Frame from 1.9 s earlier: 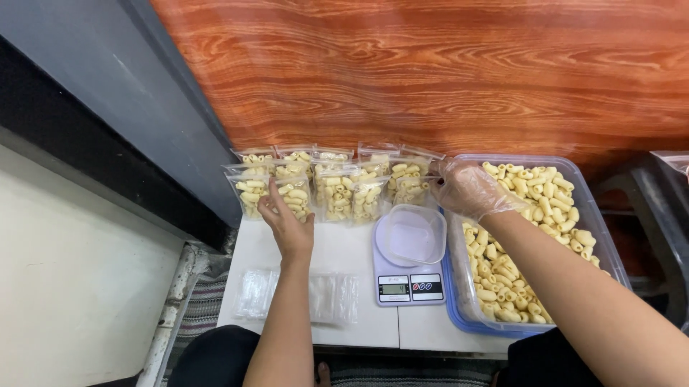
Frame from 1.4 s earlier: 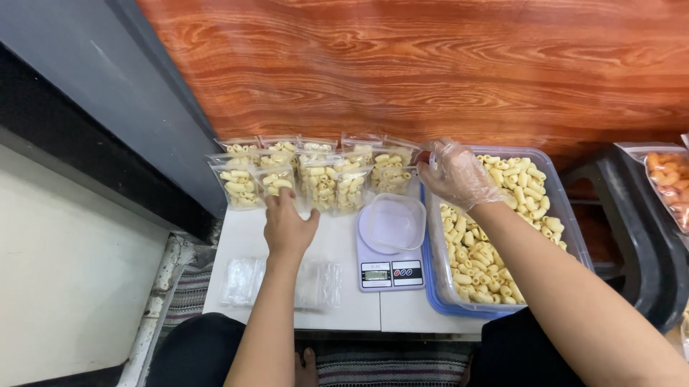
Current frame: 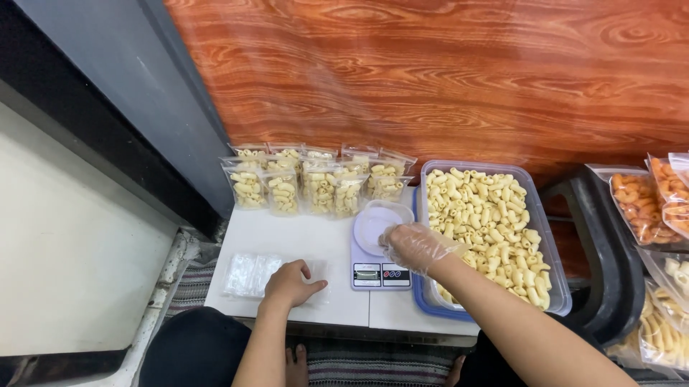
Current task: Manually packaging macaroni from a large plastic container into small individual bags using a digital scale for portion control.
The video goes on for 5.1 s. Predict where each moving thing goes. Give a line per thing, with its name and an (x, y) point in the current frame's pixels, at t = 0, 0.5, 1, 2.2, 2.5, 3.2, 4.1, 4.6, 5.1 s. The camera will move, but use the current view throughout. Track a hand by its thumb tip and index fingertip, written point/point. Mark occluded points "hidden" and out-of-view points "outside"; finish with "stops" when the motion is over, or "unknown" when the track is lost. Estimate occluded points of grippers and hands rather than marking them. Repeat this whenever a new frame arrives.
small clear zip bag: hidden (305, 284) (305, 284) (313, 272) (321, 257) (370, 227) (388, 238) (373, 216) (337, 245)
left hand: (320, 285)/(306, 281) (317, 289)/(305, 286) (315, 288)/(304, 287) (304, 271)/(305, 273) (330, 279)/(332, 275) (392, 267)/(387, 268) (377, 264)/(370, 269) (397, 271)/(387, 273) (333, 224)/(331, 214)
right hand: (388, 249)/(393, 248) (391, 260)/(391, 253) (397, 260)/(396, 254) (389, 281)/(385, 274) (348, 281)/(344, 263) (393, 273)/(385, 267) (382, 269)/(387, 265) (391, 246)/(389, 224) (371, 268)/(364, 264)

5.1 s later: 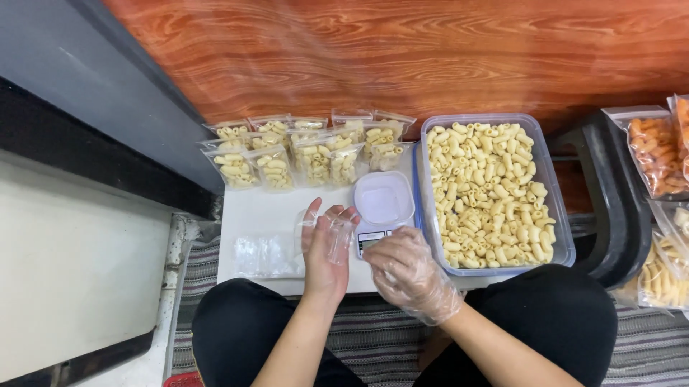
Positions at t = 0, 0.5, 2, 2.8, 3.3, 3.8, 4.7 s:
small clear zip bag: (329, 236) (329, 238) (385, 282) (406, 278) (402, 269) (400, 263) (394, 261)
left hand: (321, 216)/(319, 199) (278, 222)/(295, 193) (406, 292)/(402, 259) (427, 272)/(421, 242) (424, 264)/(413, 237) (422, 259)/(407, 230) (420, 253)/(401, 229)
right hand: (370, 264)/(362, 263) (369, 282)/(342, 256) (437, 282)/(411, 279) (467, 235)/(455, 220) (468, 214)/(466, 220) (455, 222)/(461, 209) (455, 227)/(451, 217)

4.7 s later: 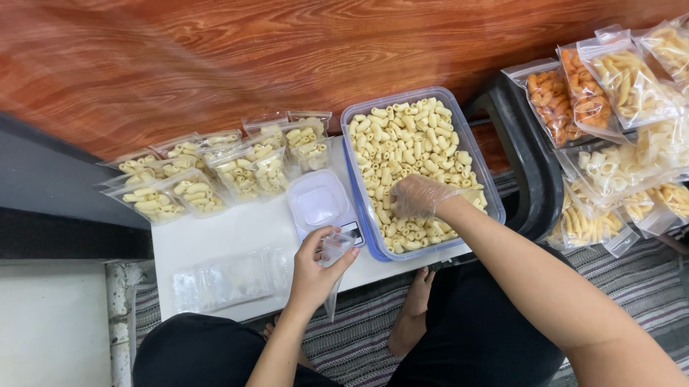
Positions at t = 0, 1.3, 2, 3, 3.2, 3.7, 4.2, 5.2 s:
small clear zip bag: (335, 264) (360, 236) (390, 195) (381, 173) (368, 188) (353, 221) (346, 224) (346, 220)
left hand: (359, 252)/(338, 230) (388, 241)/(360, 210) (420, 197)/(388, 172) (392, 190)/(320, 145) (343, 197)/(345, 183) (339, 229)/(344, 216) (337, 226)/(339, 221) (349, 226)/(344, 211)
right hand: (397, 214)/(393, 205) (400, 201)/(396, 183) (407, 182)/(399, 169) (415, 161)/(401, 170) (402, 194)/(392, 190) (414, 222)/(392, 216) (384, 226)/(357, 224) (393, 213)/(376, 202)

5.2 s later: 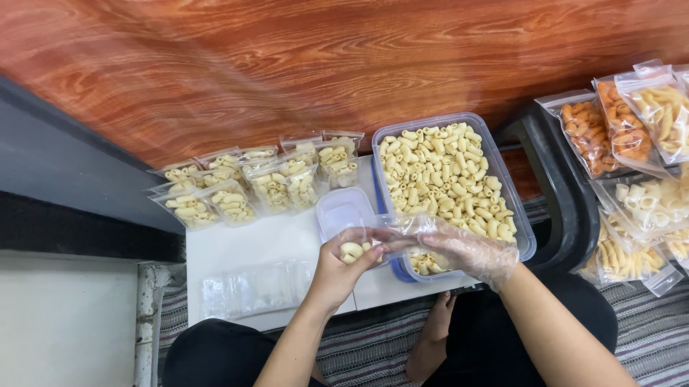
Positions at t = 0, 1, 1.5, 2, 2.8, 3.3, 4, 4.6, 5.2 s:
small clear zip bag: (379, 241) (370, 236) (379, 236) (375, 296) (355, 284) (363, 260) (387, 256) (384, 254) (377, 252)
left hand: (383, 247)/(377, 232) (380, 251)/(370, 241) (384, 250)/(376, 239) (400, 270)/(407, 265) (332, 231)/(375, 226) (391, 257)/(383, 234) (413, 265)/(383, 229) (406, 264)/(374, 229) (401, 264)/(368, 228)
right hand: (425, 237)/(408, 225) (412, 215)/(403, 226) (416, 207)/(409, 216) (396, 262)/(398, 267) (416, 235)/(423, 213) (426, 224)/(418, 218) (405, 234)/(396, 238) (389, 231)/(387, 239) (397, 226)/(384, 229)

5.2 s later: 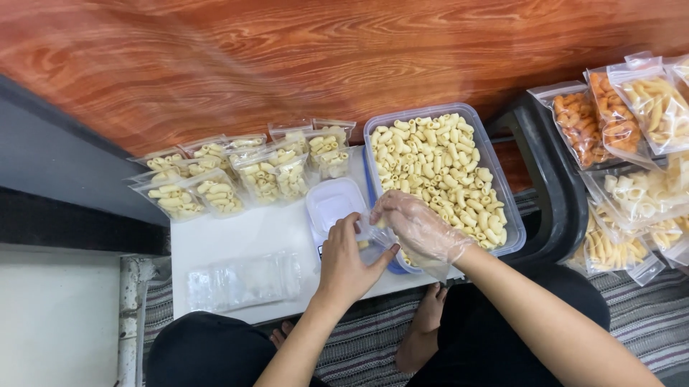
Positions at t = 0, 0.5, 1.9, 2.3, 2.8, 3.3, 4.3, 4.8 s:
small clear zip bag: (369, 241) (370, 241) (381, 265) (384, 263) (381, 263) (381, 261) (388, 241) (392, 243)
left hand: (393, 253)/(360, 216) (391, 252)/(368, 221) (410, 261)/(390, 246) (412, 260)/(389, 239) (408, 259)/(395, 242) (410, 260)/(389, 239) (408, 250)/(379, 216) (408, 257)/(382, 216)
right hand: (389, 213)/(377, 217) (397, 221)/(381, 234) (435, 192)/(427, 177) (410, 205)/(422, 180) (407, 221)/(409, 184) (420, 199)/(424, 200) (384, 219)/(393, 222) (413, 198)/(410, 212)

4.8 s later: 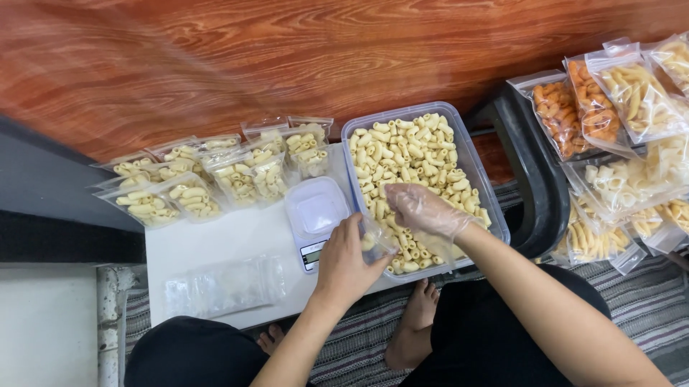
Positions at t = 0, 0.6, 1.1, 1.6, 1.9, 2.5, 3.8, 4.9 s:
small clear zip bag: (372, 243) (343, 244) (357, 260) (365, 229) (355, 228) (364, 243) (362, 212) (351, 214)
left hand: (390, 257)/(362, 216) (343, 223)/(352, 194) (344, 216)/(380, 242) (389, 239)/(363, 206) (380, 234)/(349, 199) (395, 248)/(368, 207) (360, 225)/(357, 202) (369, 235)/(351, 214)
right hand: (392, 197)/(390, 211) (397, 215)/(395, 207) (385, 182)/(374, 191) (380, 192)/(370, 190) (369, 213)/(362, 212) (379, 222)/(372, 234) (400, 192)/(389, 199) (398, 198)/(378, 210)

